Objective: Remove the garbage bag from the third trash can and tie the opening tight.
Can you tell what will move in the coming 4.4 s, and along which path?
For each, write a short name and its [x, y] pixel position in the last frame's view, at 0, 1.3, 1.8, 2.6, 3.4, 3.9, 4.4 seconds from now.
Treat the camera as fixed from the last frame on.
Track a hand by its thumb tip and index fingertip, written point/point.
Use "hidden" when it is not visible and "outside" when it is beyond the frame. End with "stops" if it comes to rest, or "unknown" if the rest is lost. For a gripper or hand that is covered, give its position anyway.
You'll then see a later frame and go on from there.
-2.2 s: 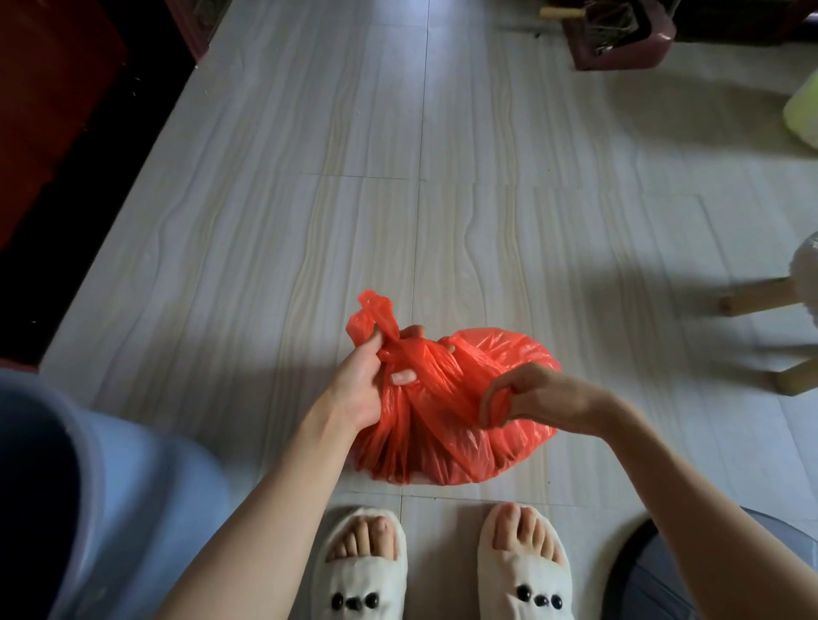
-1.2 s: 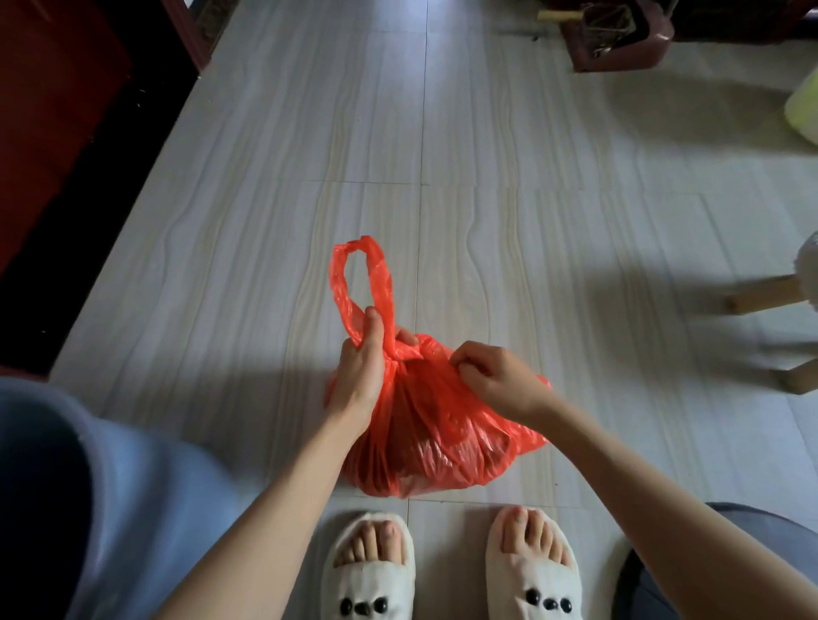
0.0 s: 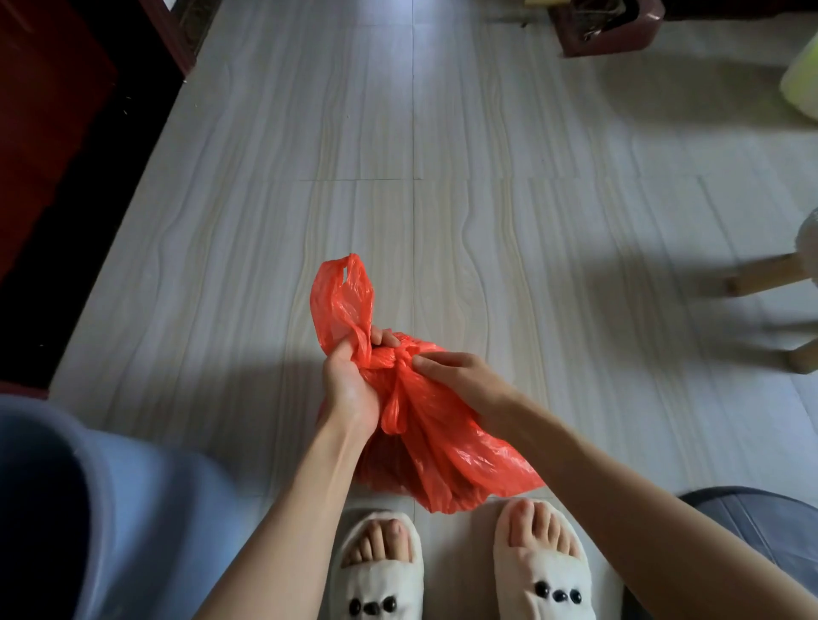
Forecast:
red plastic garbage bag: [428, 428] [433, 413] [437, 406] [434, 402] [424, 424] [429, 396] [441, 396]
left hand: [370, 330]/[379, 342] [293, 402]/[309, 400] [387, 406]/[372, 391] [431, 343]/[420, 334] [414, 346]/[429, 372] [419, 355]/[424, 347] [419, 377]/[428, 358]
right hand: [406, 362]/[400, 367] [556, 366]/[538, 365] [514, 369]/[529, 410] [491, 350]/[495, 354] [484, 361]/[486, 368] [508, 426]/[494, 435] [515, 345]/[507, 327]

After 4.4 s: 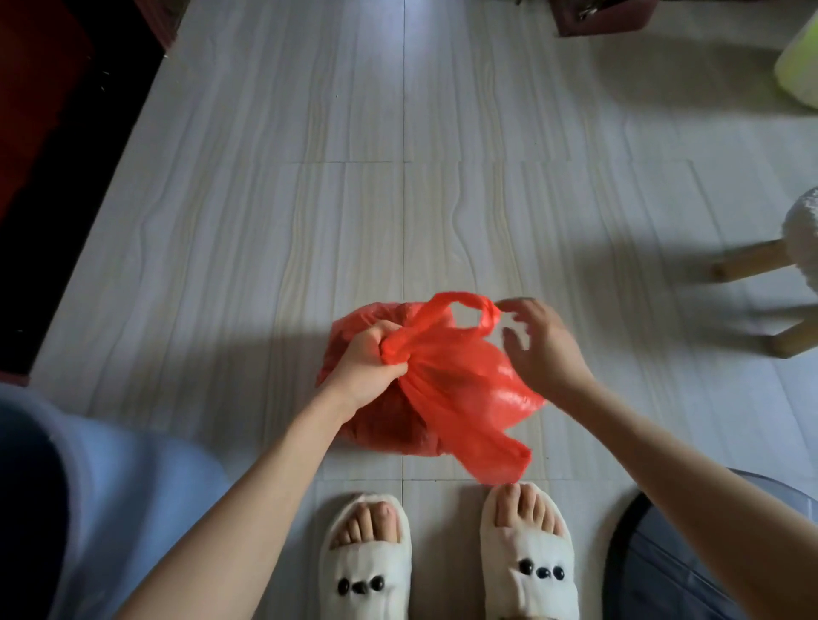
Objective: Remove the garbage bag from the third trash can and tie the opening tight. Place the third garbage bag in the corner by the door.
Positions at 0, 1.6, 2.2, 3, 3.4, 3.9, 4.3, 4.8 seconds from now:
red plastic garbage bag: [428, 381] [400, 401] [402, 401] [418, 400] [405, 402] [423, 324] hidden hidden
right hand: [503, 330]/[495, 312] [417, 363]/[411, 348] [418, 364]/[429, 365] [489, 372]/[478, 367] [451, 397]/[426, 346] [453, 318]/[438, 292] unknown

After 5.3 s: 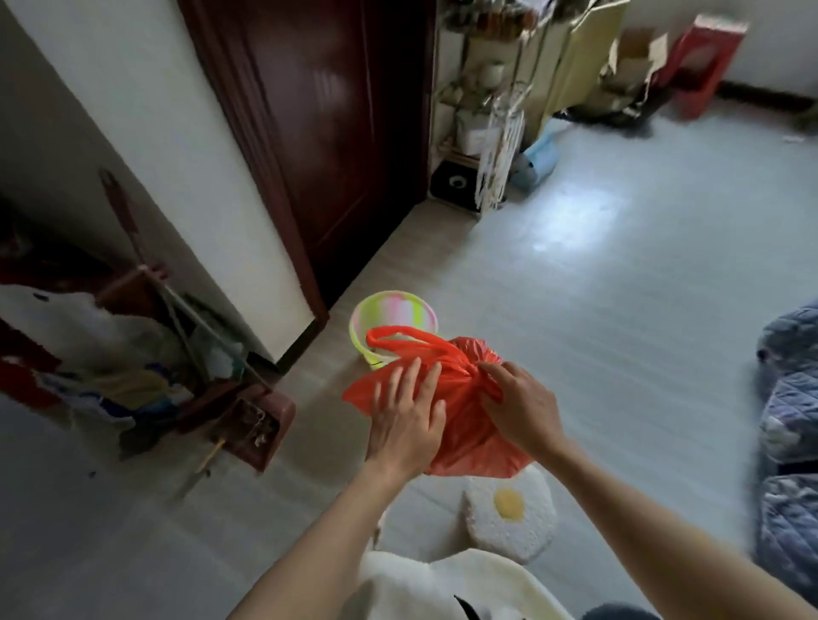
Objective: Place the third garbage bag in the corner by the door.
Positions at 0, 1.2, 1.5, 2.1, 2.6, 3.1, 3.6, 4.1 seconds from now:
red plastic garbage bag: [454, 409] [737, 135] [809, 88] outside outside outside outside outside
left hand: [440, 406]/[436, 375] [731, 122]/[728, 124] [811, 69]/[808, 77] outside outside outside outside outside
right hand: [479, 387]/[474, 356] [764, 124]/[767, 118] outside outside outside outside outside outside

